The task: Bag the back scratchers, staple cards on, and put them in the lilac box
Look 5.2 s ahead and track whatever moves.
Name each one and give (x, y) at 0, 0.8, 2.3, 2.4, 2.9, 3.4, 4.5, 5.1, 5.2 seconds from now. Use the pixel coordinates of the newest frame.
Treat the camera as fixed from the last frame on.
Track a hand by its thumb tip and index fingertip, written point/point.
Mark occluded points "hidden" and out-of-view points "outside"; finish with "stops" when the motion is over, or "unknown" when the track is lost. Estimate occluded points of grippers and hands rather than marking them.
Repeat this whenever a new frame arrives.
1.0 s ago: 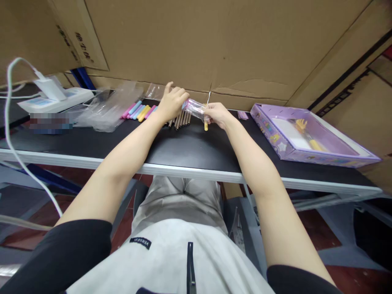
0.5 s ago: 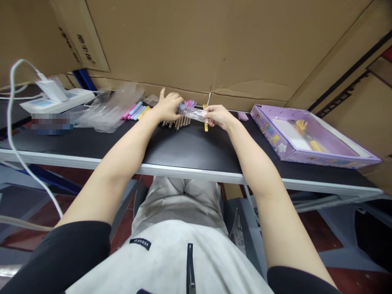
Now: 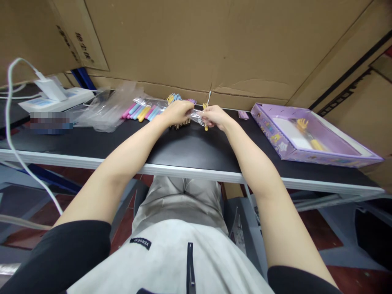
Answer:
yellow back scratcher: (206, 118) (213, 118) (195, 110) (194, 110) (186, 111) (176, 111) (171, 109) (169, 107) (169, 106)
clear plastic bag: (181, 112) (171, 108) (171, 109) (171, 109) (172, 109) (173, 110) (172, 109) stops
left hand: (187, 114)/(190, 115) (173, 110)/(177, 110) (177, 112)/(179, 110) (177, 113)/(179, 110) (178, 112)/(179, 112) (181, 113)/(185, 113) (185, 111)/(188, 112) (183, 109)/(186, 112) (183, 109)/(186, 111)
right hand: (194, 114)/(202, 116) (210, 123)/(213, 121) (203, 113)/(207, 110) (202, 114)/(205, 112) (198, 116)/(202, 114) (193, 116)/(196, 115) (184, 112)/(195, 115) (199, 105)/(203, 111) (201, 103)/(206, 109)

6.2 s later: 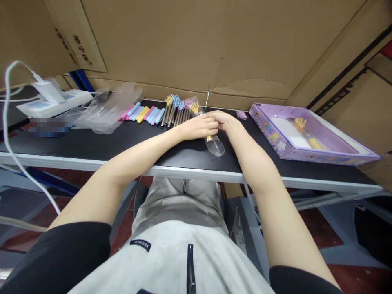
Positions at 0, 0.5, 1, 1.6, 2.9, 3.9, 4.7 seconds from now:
yellow back scratcher: (202, 123) (207, 121) (204, 119) (204, 120) (201, 123) (193, 124) (190, 127)
clear plastic bag: (204, 126) (208, 123) (206, 122) (206, 122) (201, 126) (194, 125) (191, 128)
left hand: (213, 131)/(214, 135) (207, 133)/(216, 128) (211, 136)/(212, 130) (196, 125)/(199, 121) (200, 127)/(201, 127) (192, 124)/(197, 125) (185, 126)/(192, 128)
right hand: (198, 118)/(202, 118) (208, 118)/(209, 116) (210, 118)/(207, 115) (215, 121)/(211, 115) (214, 121)/(210, 117) (250, 114)/(249, 113) (239, 115)/(245, 116)

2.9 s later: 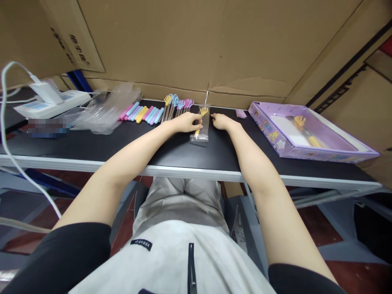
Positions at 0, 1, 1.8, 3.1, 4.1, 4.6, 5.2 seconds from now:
yellow back scratcher: (200, 123) (192, 124) (189, 126) (189, 126) (190, 126) (186, 127) (184, 128)
clear plastic bag: (201, 125) (194, 125) (191, 127) (191, 127) (191, 127) (185, 128) (183, 129)
small purple card: (241, 114) (241, 114) (240, 112) hidden (218, 107) stops
left hand: (200, 127)/(201, 126) (191, 123)/(196, 124) (185, 126)/(192, 128) (184, 127)/(191, 128) (183, 128)/(191, 128) (222, 121)/(211, 106) (216, 120)/(209, 109)
right hand: (213, 120)/(209, 116) (249, 113)/(248, 112) (238, 113)/(244, 114) unknown

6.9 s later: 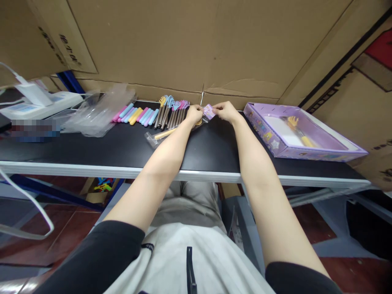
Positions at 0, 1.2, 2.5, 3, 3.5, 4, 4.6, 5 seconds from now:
yellow back scratcher: (178, 128) (178, 129) (178, 129) (177, 129) (178, 129) (178, 128) (182, 127) (184, 118)
clear plastic bag: (177, 129) (177, 129) (177, 129) (177, 129) (177, 129) (177, 128) (181, 127) (183, 119)
left hand: (202, 113)/(204, 113) (209, 122)/(207, 112) (210, 120)/(207, 108) (209, 120)/(209, 107) (210, 119)/(208, 100) (209, 121)/(208, 99) (207, 122)/(203, 103) unknown

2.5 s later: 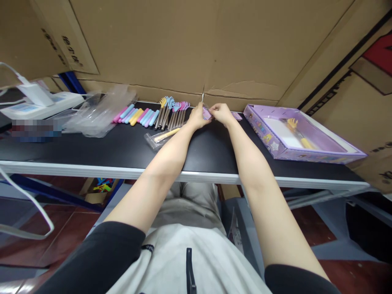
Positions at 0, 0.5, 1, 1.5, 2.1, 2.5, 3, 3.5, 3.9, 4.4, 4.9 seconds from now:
yellow back scratcher: (178, 130) (178, 130) (178, 130) (178, 129) (181, 128) (184, 120) (187, 107) (161, 98) (167, 100) stops
clear plastic bag: (177, 130) (177, 130) (177, 130) (177, 129) (181, 128) (183, 121) (187, 110) (161, 100) (166, 100) stops
small purple card: (207, 114) (207, 114) (207, 114) (208, 114) (208, 113) (211, 108) (194, 85) (143, 83) (146, 87) (146, 92) (141, 87)
left hand: (210, 121)/(207, 109) (209, 121)/(209, 109) (210, 120)/(208, 101) (209, 122)/(208, 101) (207, 123)/(203, 105) unknown
right hand: (209, 112)/(209, 112) (211, 111)/(210, 112) (208, 112)/(208, 113) (210, 111)/(209, 111) (209, 108)/(209, 111) (214, 107)/(214, 106) (209, 87)/(211, 90) (179, 116)/(183, 115) (183, 107)/(185, 109) (183, 105)/(188, 105) (190, 104)/(188, 96)

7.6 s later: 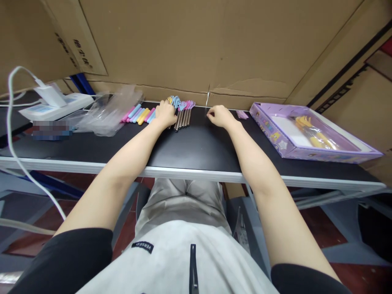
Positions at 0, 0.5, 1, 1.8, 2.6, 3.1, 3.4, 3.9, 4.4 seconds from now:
blue-headed metal back scratcher: hidden hidden hidden (192, 97) (207, 103) (207, 102) (207, 103) (212, 102) (213, 101)
light blue handle grip: (134, 111) (134, 111) (134, 111) (134, 111) (134, 111) (138, 106) (140, 103) (179, 110) (182, 108)
left hand: (177, 120)/(177, 111) (177, 119)/(175, 108) (174, 113)/(169, 107) (183, 108)/(182, 108) (166, 102)/(161, 97) (154, 108)/(135, 103) (155, 100)/(137, 99) (182, 115)/(179, 111) (185, 111)/(181, 109)
right hand: (208, 116)/(205, 118) (200, 118)/(196, 119) (175, 133)/(176, 128) (180, 115)/(183, 108) (200, 95)/(201, 104) (202, 95)/(201, 104) (201, 95)/(201, 104) (212, 93)/(212, 101) (212, 90)/(212, 100)

